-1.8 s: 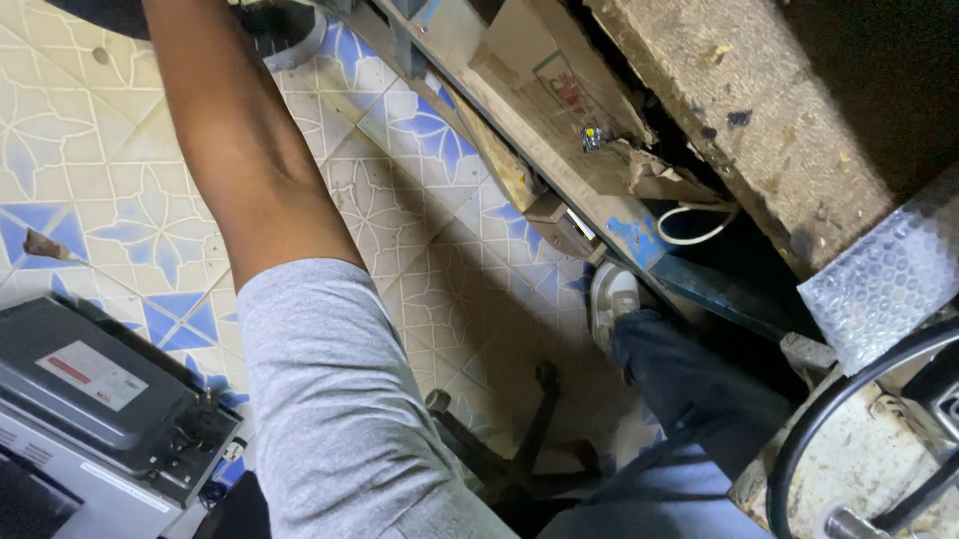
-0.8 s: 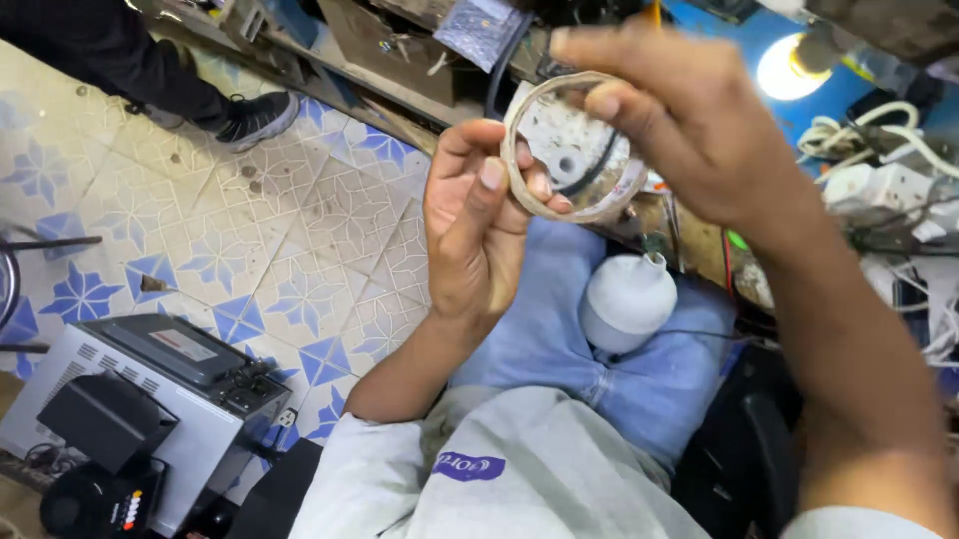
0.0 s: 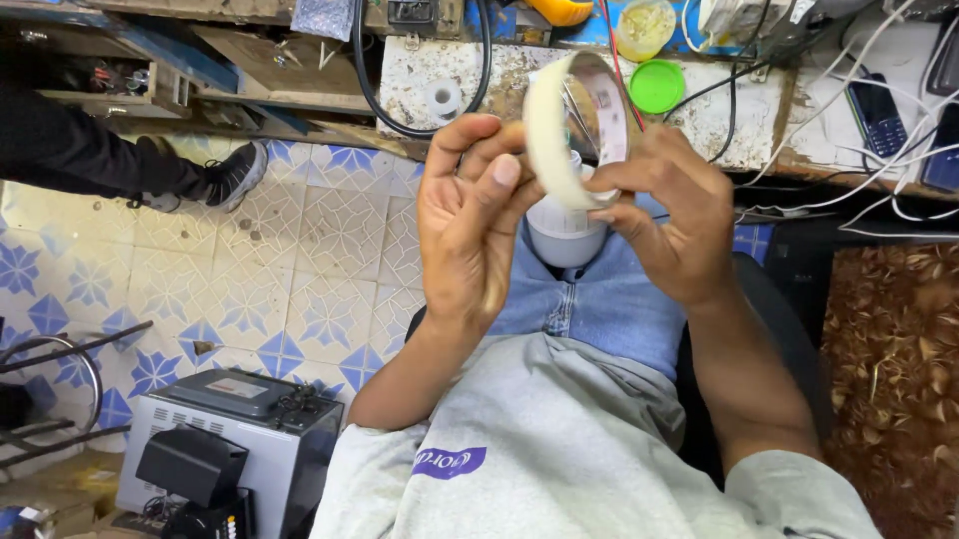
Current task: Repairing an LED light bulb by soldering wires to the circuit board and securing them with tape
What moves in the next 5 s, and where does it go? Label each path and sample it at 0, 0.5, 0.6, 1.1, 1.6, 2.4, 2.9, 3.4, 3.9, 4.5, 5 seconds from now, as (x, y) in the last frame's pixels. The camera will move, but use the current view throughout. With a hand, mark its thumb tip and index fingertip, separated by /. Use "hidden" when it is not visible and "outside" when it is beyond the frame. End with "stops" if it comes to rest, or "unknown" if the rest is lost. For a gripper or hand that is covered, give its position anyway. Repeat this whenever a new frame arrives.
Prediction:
roll of cream masking tape: (578, 130) (608, 230) (607, 228) (592, 201) (594, 216) (610, 231) (606, 242) (614, 254) (610, 261) (638, 260) (609, 246)
left hand: (505, 166)/(488, 126) (609, 224)/(611, 222) (603, 223)/(610, 221) (531, 198)/(547, 183) (536, 198)/(556, 207) (594, 248)/(630, 240) (578, 262)/(626, 234) (580, 259)/(623, 237) (596, 269)/(637, 251) (609, 279)/(652, 248) (586, 270)/(619, 227)
right hand: (609, 218)/(590, 185) (661, 241)/(624, 234) (662, 240)/(620, 227) (653, 208)/(622, 195) (657, 211)/(628, 218) (651, 221)/(631, 215) (651, 219)/(629, 226) (641, 223)/(625, 242) (634, 223)/(630, 261) (651, 203)/(659, 255) (656, 207)/(627, 233)

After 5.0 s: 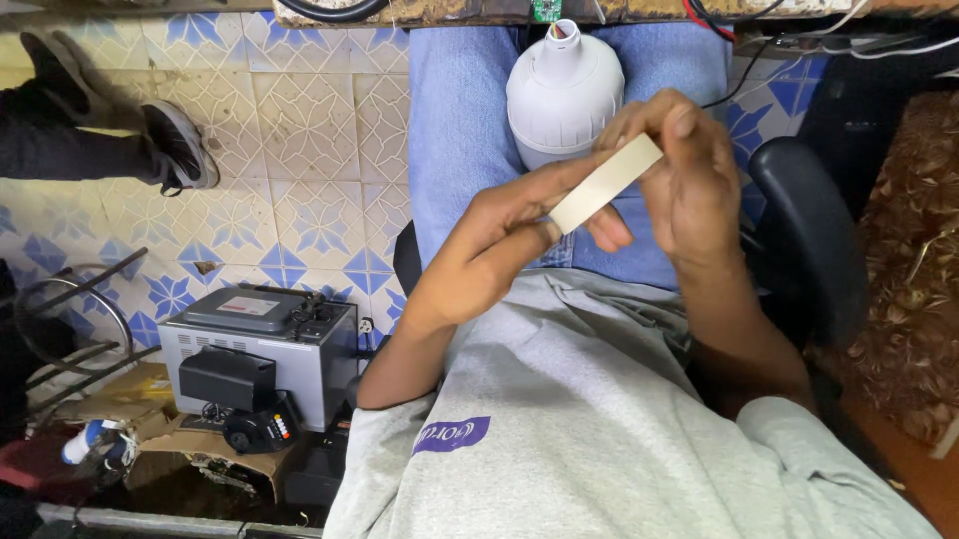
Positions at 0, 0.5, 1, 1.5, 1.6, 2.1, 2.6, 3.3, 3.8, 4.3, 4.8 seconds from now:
roll of cream masking tape: (604, 184) (648, 188) (646, 189) (641, 229) (650, 249) (668, 285) (605, 292) (686, 299) (591, 233) (573, 226) (584, 218)
left hand: (567, 233)/(617, 162) (610, 233)/(650, 182) (602, 234)/(638, 177) (610, 262)/(651, 208) (614, 292)/(661, 231) (603, 337)/(659, 291) (590, 322)/(591, 227) (628, 361)/(657, 293) (579, 292)/(570, 226) (536, 225)/(543, 165) (537, 207)/(541, 166)
right hand: (677, 117)/(632, 151) (662, 118)/(663, 174) (665, 128)/(666, 183) (708, 177)/(684, 211) (713, 191)/(691, 227) (688, 220)/(687, 257) (660, 269)/(629, 235) (712, 279)/(685, 249) (623, 239)/(639, 149) (608, 283)/(589, 272) (634, 271)/(598, 242)

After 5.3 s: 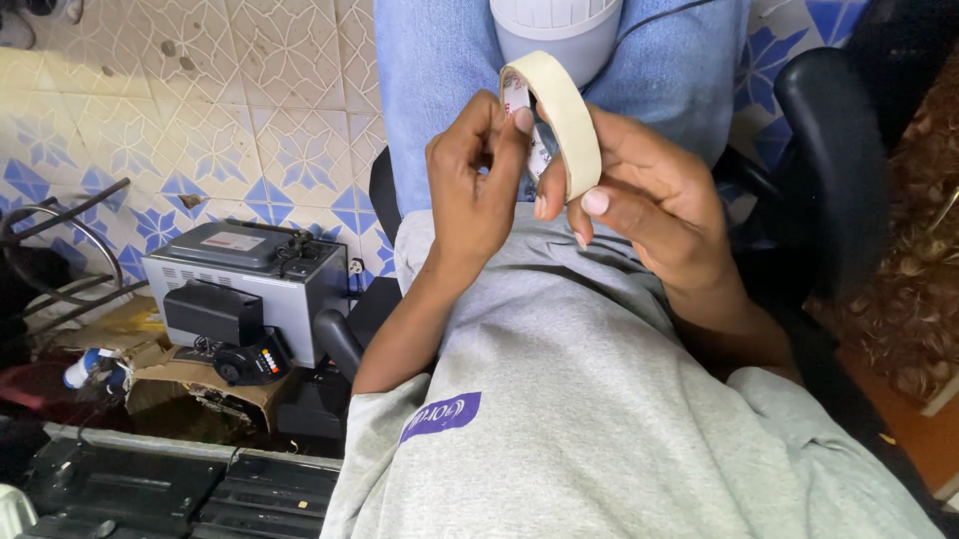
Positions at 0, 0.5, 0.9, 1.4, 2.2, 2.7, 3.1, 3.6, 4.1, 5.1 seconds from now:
roll of cream masking tape: (550, 126) (564, 123) (568, 93) (591, 90) (574, 68) (523, 123) (517, 141) (522, 150) (509, 153) (480, 90)
left hand: (522, 114)/(499, 158) (546, 137)/(535, 199) (568, 160)/(565, 111) (582, 141)/(577, 112) (549, 82)/(555, 71) (503, 87)/(547, 67) (508, 103)/(541, 79) (515, 118)/(551, 95) (520, 132)/(544, 112) (480, 93)/(503, 54)
right hand: (592, 196)/(550, 118) (584, 183)/(543, 128) (573, 162)/(558, 126) (581, 155)/(572, 107) (578, 110)/(561, 93) (567, 100)/(557, 99) (553, 125)/(576, 121) (580, 112)/(572, 97) (552, 135)/(555, 131) outside

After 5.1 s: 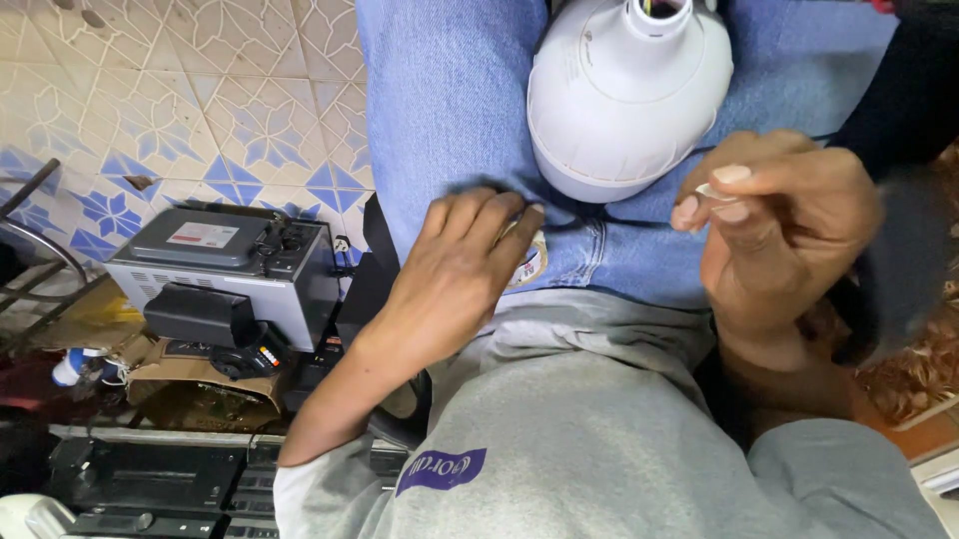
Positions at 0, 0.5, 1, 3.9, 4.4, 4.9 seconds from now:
roll of cream masking tape: (512, 258) (491, 261) stops
small torn piece of masking tape: (715, 193) (794, 36) outside hidden hidden hidden
left hand: (513, 256)/(538, 210) (526, 13)/(521, 8) outside outside outside outside
right hand: (730, 198)/(735, 184) (852, 56)/(817, 16) outside outside unknown

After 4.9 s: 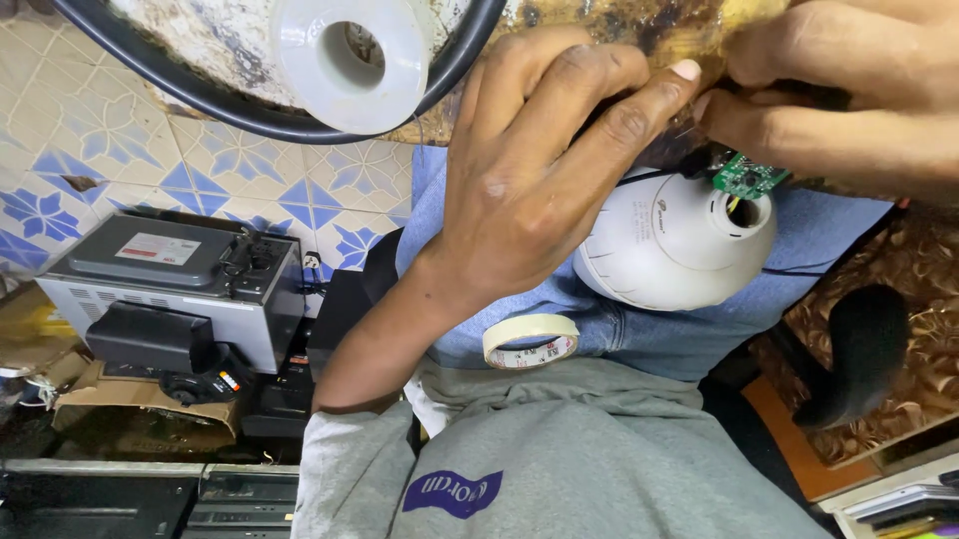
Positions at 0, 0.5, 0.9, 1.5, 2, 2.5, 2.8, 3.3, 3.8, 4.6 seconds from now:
left hand: (668, 100)/(685, 62) (644, 98)/(669, 61) (642, 94)/(659, 67) (610, 87)/(648, 62) (613, 85)/(648, 60) (611, 92)/(645, 61) (623, 110)/(641, 68) (601, 99)/(619, 32) (605, 207)/(583, 181) (617, 200)/(607, 186)
right hand: (720, 124)/(717, 100) (672, 127)/(721, 116) (697, 123)/(685, 98) (692, 136)/(675, 123) (688, 136)/(668, 125) (684, 140)/(685, 136) (675, 147)/(692, 130) (749, 114)/(714, 87) unknown

